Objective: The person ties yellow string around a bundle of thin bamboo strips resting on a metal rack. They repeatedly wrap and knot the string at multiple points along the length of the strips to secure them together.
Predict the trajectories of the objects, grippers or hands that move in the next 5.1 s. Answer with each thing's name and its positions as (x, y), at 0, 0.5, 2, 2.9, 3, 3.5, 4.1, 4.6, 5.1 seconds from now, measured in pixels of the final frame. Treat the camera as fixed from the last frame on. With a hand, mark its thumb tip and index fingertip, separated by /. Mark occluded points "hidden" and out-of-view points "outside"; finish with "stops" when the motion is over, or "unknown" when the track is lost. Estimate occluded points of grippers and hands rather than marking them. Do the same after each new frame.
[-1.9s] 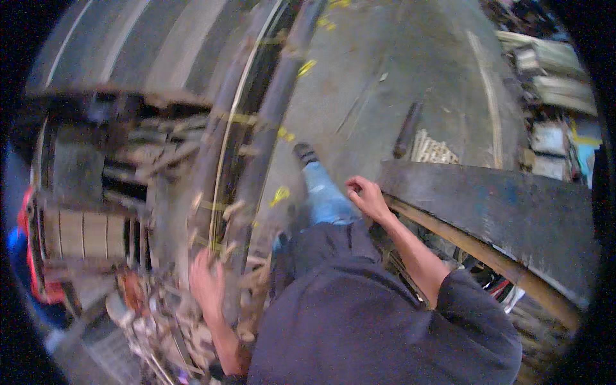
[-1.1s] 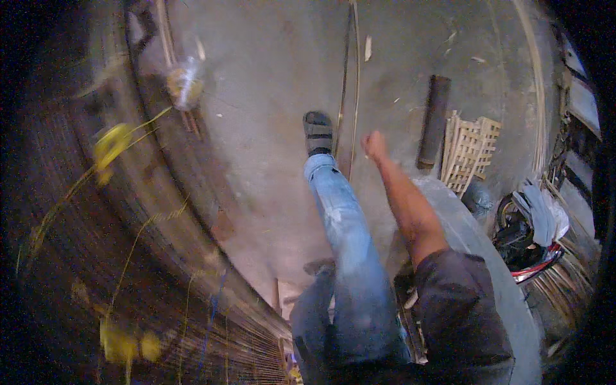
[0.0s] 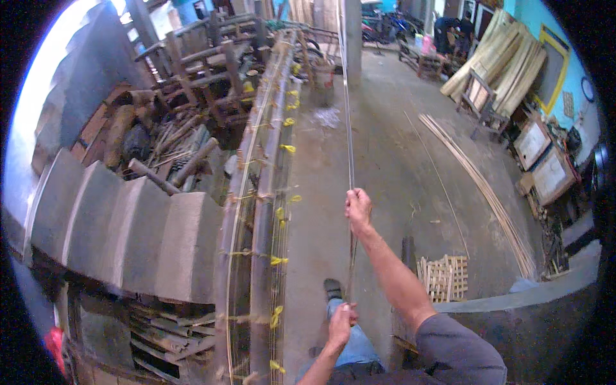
long thin bamboo strip: (349, 159) (225, 214) (264, 101) (266, 86) (265, 80) (267, 46) (271, 55) (272, 60) (271, 70)
left hand: (347, 310)/(351, 308) outside (322, 156)/(324, 157) (274, 70)/(271, 71) (272, 69)/(269, 71) (288, 30)/(279, 30) (275, 60)/(276, 66) (273, 68)/(273, 74) (277, 70)/(276, 71)
right hand: (348, 195)/(346, 199) (332, 307)/(336, 301) (350, 171)/(352, 174) (309, 80)/(309, 81) (290, 64)/(287, 67) (282, 30)/(280, 32) (271, 41)/(274, 43) (273, 46)/(275, 50) (296, 71)/(296, 77)

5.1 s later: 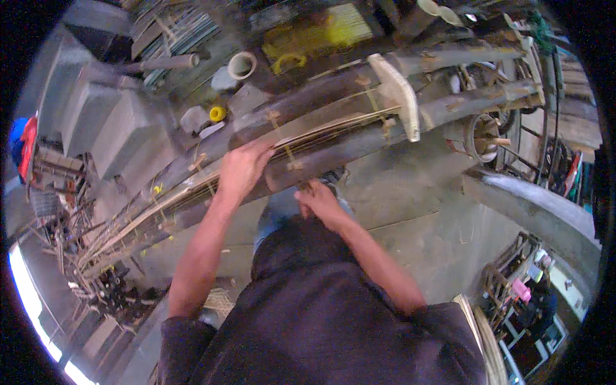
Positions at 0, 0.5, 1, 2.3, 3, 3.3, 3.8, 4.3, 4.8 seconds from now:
yellow string with wound ends: (284, 142) (270, 120) (285, 137) stops
yellow string with wound ends: (372, 99) (372, 99) (372, 99) (346, 86) (374, 98) stops
yellow string with wound ends: hidden (210, 174) (210, 174) (210, 174) (210, 174) (210, 174) (186, 159) (227, 201) (201, 183)
left hand: (270, 152)/(269, 147) (297, 146)/(294, 143) (268, 96)/(279, 107) (375, 116)/(367, 118) (316, 46)/(310, 54) (203, 90)/(205, 86) (224, 174)/(221, 175) (207, 176)/(214, 177) (172, 119)/(181, 125)
right hand: (302, 199)/(300, 192) (234, 81)/(245, 78) (283, 204)/(281, 197) (325, 34)/(322, 38) (370, 206)/(359, 187) (294, 248)/(290, 224) (132, 146)/(155, 138) (215, 241)/(229, 240) (216, 284)/(229, 276)

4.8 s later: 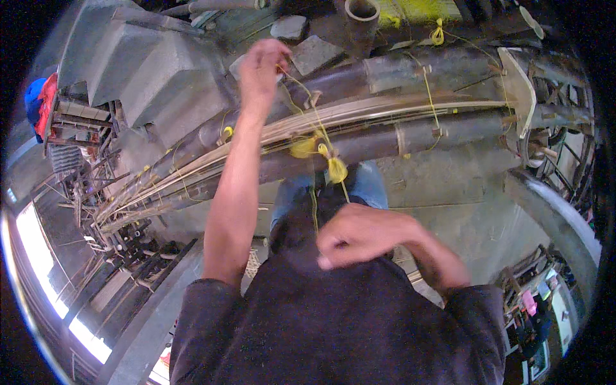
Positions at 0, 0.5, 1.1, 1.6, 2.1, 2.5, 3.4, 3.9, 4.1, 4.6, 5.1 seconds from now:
yellow string with wound ends: (321, 130) (287, 106) (318, 125) (318, 125) (318, 125) (318, 125) (318, 125) (318, 125) (318, 125) hidden hidden
yellow string with wound ends: (231, 158) (231, 158) (231, 158) (231, 158) (231, 158) (231, 158) (227, 131) (242, 157) (222, 161) stops
yellow string with wound ends: hidden hidden hidden hidden hidden hidden (172, 189) (172, 189) (172, 189) (138, 187) (175, 199)
left hand: (272, 44)/(278, 57) (136, 72)/(144, 62) (201, 131)/(202, 116) (317, 126)/(317, 115) (302, 135)/(304, 119) (181, 153)/(182, 143) (252, 147)/(252, 147) (229, 78)/(238, 86) (197, 89)/(203, 88) (189, 179)/(190, 172) (191, 177)/(193, 173)
right hand: (327, 265)/(337, 253) (370, 234)/(364, 233) (363, 191)/(369, 194) (343, 173)/(348, 176) (326, 190)/(333, 182) (372, 195)/(371, 191) (208, 94)/(217, 95) (267, 211)/(269, 209) (261, 217)/(245, 201) (146, 203)/(144, 197) (181, 214)/(190, 213)

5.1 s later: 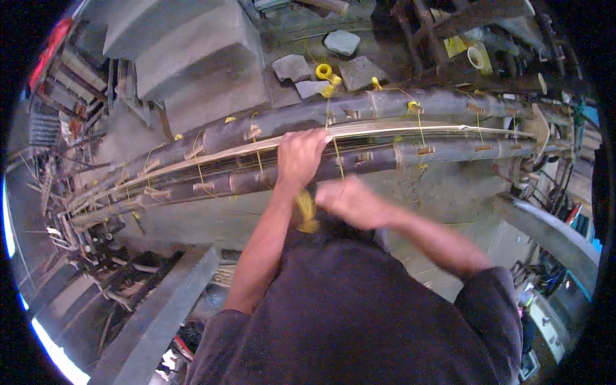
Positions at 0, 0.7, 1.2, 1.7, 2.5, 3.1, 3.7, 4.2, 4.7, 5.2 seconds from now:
yellow string with wound ends: (337, 154) (317, 137) (317, 137) (317, 137) hidden hidden hidden hidden hidden hidden
yellow string with wound ends: (259, 159) (259, 159) (237, 125) (258, 151) stops
yellow string with wound ends: (200, 171) (200, 171) (200, 171) (200, 171) (200, 171) (200, 171) (140, 175) (150, 164) (185, 180) (193, 160)
left hand: (327, 140)/(323, 138) (250, 77)/(252, 74) (267, 145)/(265, 145) (249, 106)/(259, 117) (224, 154)/(226, 130) (158, 152)/(161, 142) (199, 162)/(197, 155) (203, 161)/(203, 161) (202, 164)/(203, 160) (211, 108)/(213, 113)
right hand: (317, 182)/(322, 185) (277, 208)/(278, 199) (218, 89)/(225, 83) (257, 197)/(256, 193) (284, 129)/(287, 122) (289, 160)/(291, 148) (142, 174)/(142, 168) (150, 188)/(165, 177) (166, 209)/(175, 209) (219, 169)/(210, 161)

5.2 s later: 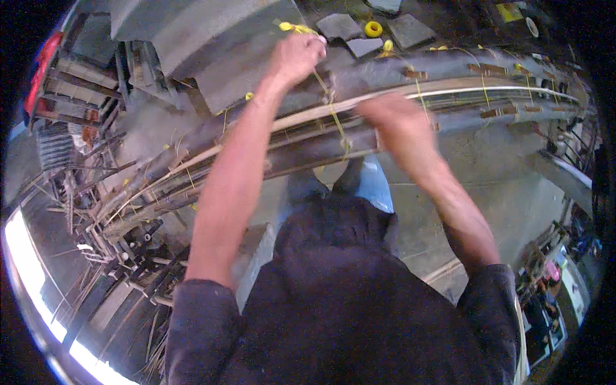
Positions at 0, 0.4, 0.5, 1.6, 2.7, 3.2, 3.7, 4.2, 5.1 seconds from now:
yellow string with wound ends: (330, 106) (331, 124) (331, 124) (331, 124) hidden hidden hidden hidden hidden
yellow string with wound ends: (238, 153) (238, 153) (244, 166) (254, 124) (209, 137) (281, 129) (281, 129) (281, 129) hidden
yellow string with wound ends: hidden (193, 172) (193, 172) (193, 172) (193, 172) (172, 147) (224, 161) (218, 160) (280, 132)
yellow string with wound ends: hidden hidden hidden hidden (121, 216) (121, 216) hidden hidden (166, 192)
left hand: (322, 46)/(317, 54) (195, 94)/(201, 87) (229, 120)/(231, 112) (239, 72)/(242, 82) (200, 155)/(201, 153) (198, 159)/(198, 156) (176, 107)/(183, 121) (141, 156)/(146, 146) (136, 190)/(149, 188)
right hand: (372, 117)/(364, 106) (274, 181)/(282, 166) (254, 205)/(253, 197) (273, 144)/(259, 130) (146, 134)/(159, 136) (141, 123)/(148, 126) (220, 223)/(228, 221) (182, 216)/(182, 211) (172, 225)/(172, 222)

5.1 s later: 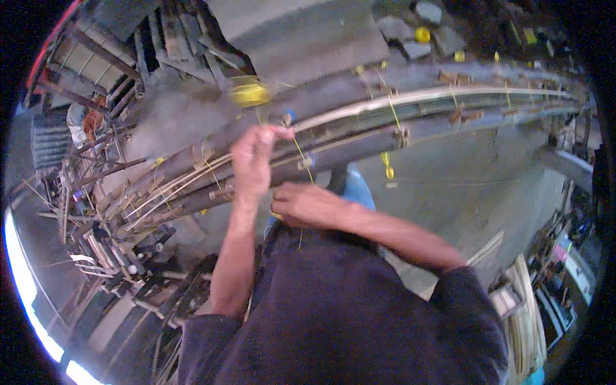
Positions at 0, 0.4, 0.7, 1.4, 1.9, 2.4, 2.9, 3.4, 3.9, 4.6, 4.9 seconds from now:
yellow string with wound ends: (298, 149) (297, 130) (312, 132) (312, 132) (312, 132) hidden hidden hidden hidden hidden hidden
yellow string with wound ends: hidden hidden hidden (205, 174) (213, 188) (176, 150) (216, 168) (234, 163) stops
yellow string with wound ends: hidden hidden hidden hidden (165, 197) (165, 197) (165, 197) (165, 197) (165, 197) (171, 159) (178, 198)
left hand: (269, 130)/(283, 134) (265, 62)/(266, 65) (162, 159)/(169, 149) (159, 196)/(165, 191) (212, 166)/(211, 157) (221, 159)/(220, 158) (199, 100)/(207, 109) (123, 168)/(132, 158) (113, 218)/(121, 209) (171, 180)/(176, 175) (163, 193)/(167, 186)
right hand: (290, 205)/(289, 201) (418, 90)/(409, 83) (411, 96)/(407, 89) (405, 113)/(403, 109) (232, 220)/(235, 214) (162, 131)/(180, 134) (256, 153)/(245, 143) (251, 199)/(252, 171) (233, 253)/(223, 228) (132, 140)/(146, 138) (179, 235)/(185, 233)

